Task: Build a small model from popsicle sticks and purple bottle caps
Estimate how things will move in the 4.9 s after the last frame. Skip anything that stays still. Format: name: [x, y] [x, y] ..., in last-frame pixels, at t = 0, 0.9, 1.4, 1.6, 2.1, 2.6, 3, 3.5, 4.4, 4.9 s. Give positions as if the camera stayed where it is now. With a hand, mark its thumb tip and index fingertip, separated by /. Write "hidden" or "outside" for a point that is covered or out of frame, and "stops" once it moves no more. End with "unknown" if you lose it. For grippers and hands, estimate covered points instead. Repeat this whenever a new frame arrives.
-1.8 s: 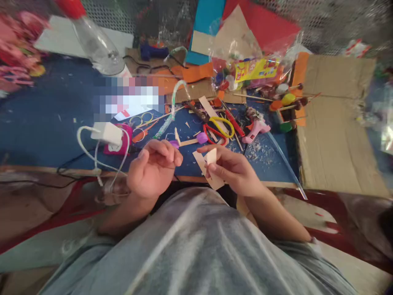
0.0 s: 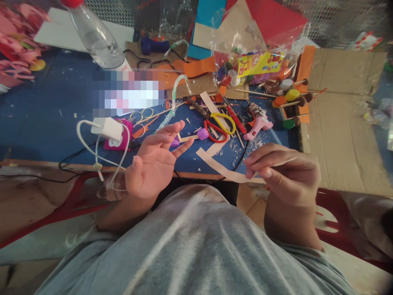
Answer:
beige paper strip: [238, 177] [215, 178] [244, 173] [260, 171] [257, 167] [235, 177] [227, 178] [219, 177] [217, 185] [216, 183]
left hand: [124, 153]/[164, 144] [133, 173]/[185, 166] [115, 166]/[172, 157] [114, 165]/[174, 154] [140, 174]/[185, 154] [213, 166]/[215, 147] [214, 160]/[219, 154] [216, 161]/[217, 159] [220, 166]/[217, 163] [226, 174]/[224, 161]
right hand: [256, 172]/[255, 172] [204, 167]/[196, 165] [264, 152]/[266, 150] [287, 147]/[282, 143] [282, 152]/[277, 156] [267, 177]/[259, 183] [249, 183]/[244, 189] [241, 177]/[237, 185] [231, 173]/[229, 181] [224, 170]/[221, 174]

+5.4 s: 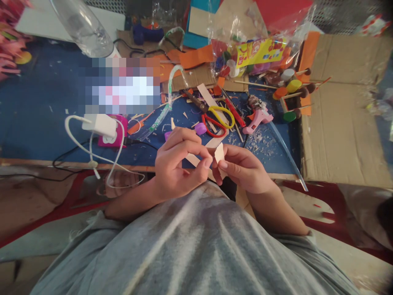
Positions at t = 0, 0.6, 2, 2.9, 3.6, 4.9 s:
beige paper strip: [211, 175] [218, 174] [222, 175] [216, 174] [218, 175] [219, 180]
left hand: [215, 159]/[207, 159] [170, 149]/[173, 158] [199, 161]/[200, 161] [210, 167]/[214, 164] [214, 170]/[219, 163] [162, 148]/[165, 142]
right hand: [217, 165]/[217, 169] [216, 153]/[215, 159] [211, 152]/[214, 158] [206, 156]/[207, 163] [207, 156]/[209, 164] [214, 154]/[217, 158]

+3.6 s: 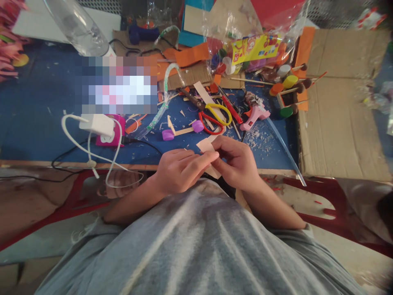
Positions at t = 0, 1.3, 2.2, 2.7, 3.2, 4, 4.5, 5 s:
beige paper strip: [214, 170] [215, 175] [210, 174] [210, 153] [230, 125] [208, 110] [206, 115] [207, 118]
left hand: [209, 166]/[215, 159] [158, 145]/[161, 140] [209, 151]/[201, 155] [203, 148]/[200, 155] [225, 144]/[209, 150] [216, 130]/[210, 139] [216, 134]/[205, 141] [217, 134]/[206, 141]
right hand: [203, 152]/[205, 160] [209, 150]/[213, 154] [195, 164]/[208, 170] [208, 155]/[215, 160] [218, 132]/[226, 133] [215, 126]/[214, 124] [212, 126]/[211, 128] [211, 128]/[210, 130]

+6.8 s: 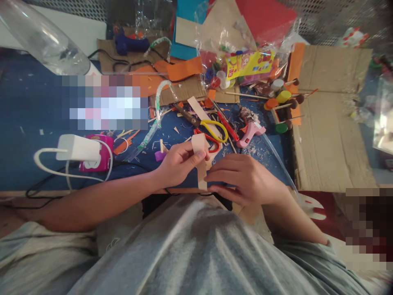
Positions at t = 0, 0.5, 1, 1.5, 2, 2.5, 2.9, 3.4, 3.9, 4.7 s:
beige paper strip: [200, 146] [210, 152] [219, 157] [220, 160] [209, 146] [207, 147] [209, 153] [211, 157] [212, 157] [206, 149]
red and yellow handled scissors: [200, 125] [200, 125] [200, 125] [200, 126] [231, 113] [274, 157] [251, 175] [244, 177] [243, 179] [261, 149]
left hand: [211, 154]/[206, 161] [215, 174]/[210, 133] [211, 186]/[229, 181] [208, 186]/[232, 185] [207, 183]/[221, 147] [209, 184]/[218, 140] [208, 186]/[222, 143] [208, 191]/[226, 147] [211, 191]/[226, 146] [213, 185]/[217, 136]
right hand: [210, 187]/[206, 183] [241, 157]/[237, 157] [225, 147]/[219, 146] [204, 139]/[204, 129] [233, 133]/[237, 108] [303, 188]/[269, 151] [280, 195]/[249, 172] [266, 194]/[243, 174] [259, 193]/[239, 175] [250, 175]/[247, 146]

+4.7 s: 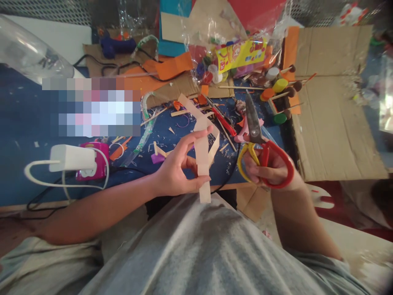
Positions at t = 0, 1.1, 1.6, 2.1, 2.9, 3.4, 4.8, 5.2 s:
beige paper strip: [201, 148] [217, 168] [208, 179] [201, 176] [198, 184] [208, 162] [186, 167] [186, 165]
red and yellow handled scissors: [259, 143] hidden [223, 141] [224, 141] [225, 145] stops
popsicle stick model with purple caps: [168, 153] [168, 153] [168, 153] [168, 153] [168, 153] [174, 154] [163, 159] [164, 159]
left hand: [212, 184]/[211, 134] [208, 189]/[213, 187] [188, 194]/[188, 195] [174, 180]/[186, 178] [187, 189]/[192, 181] [168, 155]/[155, 136] [165, 165]/[158, 146] [164, 166]/[159, 148]

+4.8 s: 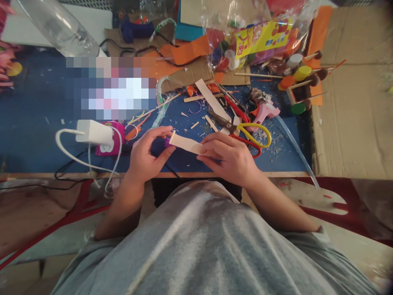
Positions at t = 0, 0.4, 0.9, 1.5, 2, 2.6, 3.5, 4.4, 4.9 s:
beige paper strip: [195, 147] [195, 146] [194, 146] [190, 145] [181, 143] [179, 142] [180, 142] [179, 143] [177, 142]
left hand: [175, 146]/[169, 128] [174, 147]/[171, 130] [175, 145]/[172, 129] [177, 144]/[175, 133] [177, 144]/[177, 133] [174, 144]/[175, 132] [174, 144]/[176, 137] stops
right hand: [199, 155]/[200, 155] [199, 153]/[199, 154] [196, 152]/[195, 151] [192, 152]/[188, 147] [189, 149]/[184, 148] [188, 148]/[180, 148] [184, 147]/[179, 146] [183, 147]/[175, 137] [182, 150]/[177, 147]

